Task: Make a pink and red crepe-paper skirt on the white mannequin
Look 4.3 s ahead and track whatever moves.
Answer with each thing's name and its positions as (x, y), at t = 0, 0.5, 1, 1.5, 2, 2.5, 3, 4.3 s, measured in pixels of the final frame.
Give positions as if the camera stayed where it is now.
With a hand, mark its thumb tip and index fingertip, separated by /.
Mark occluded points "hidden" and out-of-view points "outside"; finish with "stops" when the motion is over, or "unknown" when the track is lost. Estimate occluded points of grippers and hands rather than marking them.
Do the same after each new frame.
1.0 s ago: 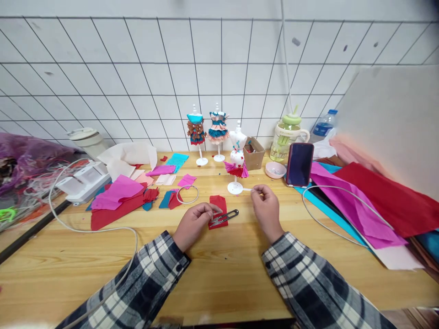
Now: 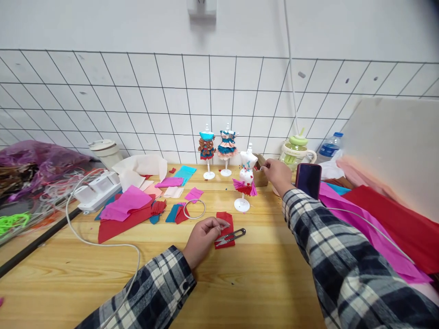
left hand: (222, 228)/(219, 233) (222, 231)/(219, 236) (222, 229)/(218, 233) (224, 231)/(221, 237) (225, 243)/(230, 243) (255, 247)/(250, 236) (263, 237)/(261, 221) (197, 209)/(196, 210)
right hand: (264, 167)/(265, 165) (264, 163)/(267, 163) (245, 211)/(243, 202) (231, 228)/(226, 225) (237, 240)/(237, 245) (266, 218)/(263, 220) (268, 218)/(265, 220) (268, 212)/(260, 209)

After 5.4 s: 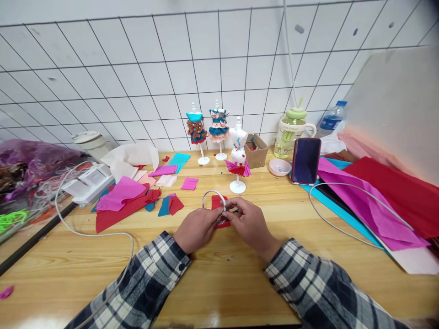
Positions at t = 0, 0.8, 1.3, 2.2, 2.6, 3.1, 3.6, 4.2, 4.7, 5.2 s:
thin white tape roll: (213, 203) (218, 206) (187, 192) (183, 195) stops
short white tape strip: hidden hidden (235, 205) (225, 219) (222, 204) (226, 209) (222, 212) (220, 211) (224, 211) (232, 213)
left hand: (219, 220)/(225, 215) (217, 213)/(219, 218) (186, 197)/(190, 189) (225, 225)/(228, 227) (223, 217)/(229, 208) (228, 222)/(235, 218) (222, 214)/(224, 220) (216, 216)/(224, 219) (223, 217)/(229, 221) (224, 225)/(234, 228)
right hand: (226, 213)/(225, 208) (231, 210)/(227, 211) (236, 206)/(235, 207) (228, 214)/(231, 214) (232, 210)/(227, 206) (229, 215)/(226, 215) (226, 216)/(221, 215) (225, 219)/(218, 215) (227, 218)/(225, 218) (236, 210)/(235, 211)

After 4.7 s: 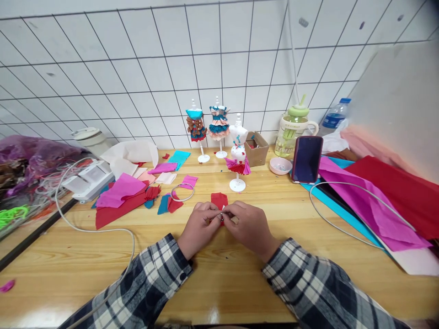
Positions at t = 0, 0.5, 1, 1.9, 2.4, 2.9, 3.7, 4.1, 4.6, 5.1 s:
short white tape strip: (223, 209) (231, 211) (267, 169) hidden hidden hidden hidden hidden hidden hidden
left hand: (222, 215)/(228, 219) (223, 223)/(233, 226) (221, 222)/(231, 225) (219, 222)/(230, 224) (224, 225)/(228, 235) (222, 226)/(230, 225) (255, 231)/(250, 224) (260, 227)/(255, 218) (260, 228)/(255, 218) (190, 194)/(191, 192)
right hand: (226, 216)/(224, 216) (235, 208)/(234, 209) (269, 169)/(268, 170) (266, 150)/(267, 143) (226, 224)/(220, 220) (232, 220)/(227, 226) (262, 203)/(261, 197) (264, 202)/(263, 195) (268, 199)/(260, 201) (273, 192)/(267, 191)

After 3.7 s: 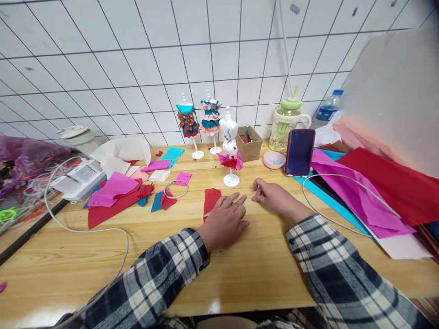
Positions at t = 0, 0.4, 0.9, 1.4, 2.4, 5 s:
thin white tape roll: (176, 189) (176, 189) (176, 189) (177, 190) (177, 191) (162, 181)
left hand: (248, 225)/(243, 218) (253, 221)/(248, 212) (253, 222)/(249, 213) (182, 191)/(184, 189) (159, 195)/(168, 192) (176, 189)/(174, 176)
right hand: (255, 198)/(254, 191) (258, 197)/(256, 190) (261, 194)/(254, 195) (266, 186)/(260, 185) (260, 190)/(255, 190) (254, 189)/(249, 184)

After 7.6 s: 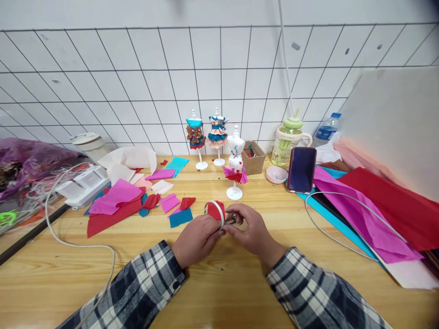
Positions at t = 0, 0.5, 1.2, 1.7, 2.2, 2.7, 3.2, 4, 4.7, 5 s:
thin white tape roll: (215, 215) (213, 214) (212, 212) (206, 211) (183, 201) stops
short white tape strip: hidden hidden hidden (223, 224) (228, 217) (221, 224) (223, 225) (225, 210) (219, 223) (219, 219)
left hand: (223, 232)/(226, 232) (222, 231)/(224, 232) (220, 227)/(221, 228) (199, 209)/(200, 220) (187, 203)/(189, 197) (222, 227)/(218, 232) (222, 230)/(216, 234) (215, 227)/(227, 217) (219, 223)/(220, 225) (212, 222)/(216, 224)
right hand: (225, 225)/(226, 213) (226, 223)/(226, 219) (231, 217)/(229, 217) (233, 231)/(232, 233) (233, 218)/(235, 220) (228, 224)/(231, 225) (231, 224)/(233, 226) (228, 221)/(224, 219) (224, 224)/(218, 223) (223, 228)/(213, 223)

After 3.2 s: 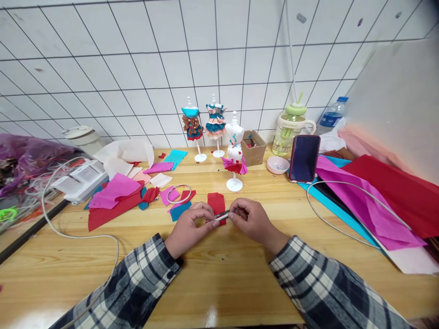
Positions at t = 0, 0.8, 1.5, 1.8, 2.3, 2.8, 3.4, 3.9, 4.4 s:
short white tape strip: (222, 217) (224, 202) (219, 215) (219, 211) (216, 211) (221, 211) (221, 213) (221, 215) (215, 215)
left hand: (221, 222)/(215, 226) (214, 220)/(226, 209) (218, 215)/(219, 217) (212, 214)/(216, 216) (210, 215)/(218, 215) (219, 222)/(227, 213) (222, 222)/(227, 214) (221, 216)/(222, 220) (212, 214)/(216, 218)
right hand: (231, 216)/(232, 217) (228, 213)/(224, 211) (223, 216)/(217, 215) (222, 220)/(213, 215) (223, 219)/(216, 212) (226, 216)/(221, 211) (226, 216)/(221, 212) (224, 215)/(222, 219) (222, 220)/(212, 216)

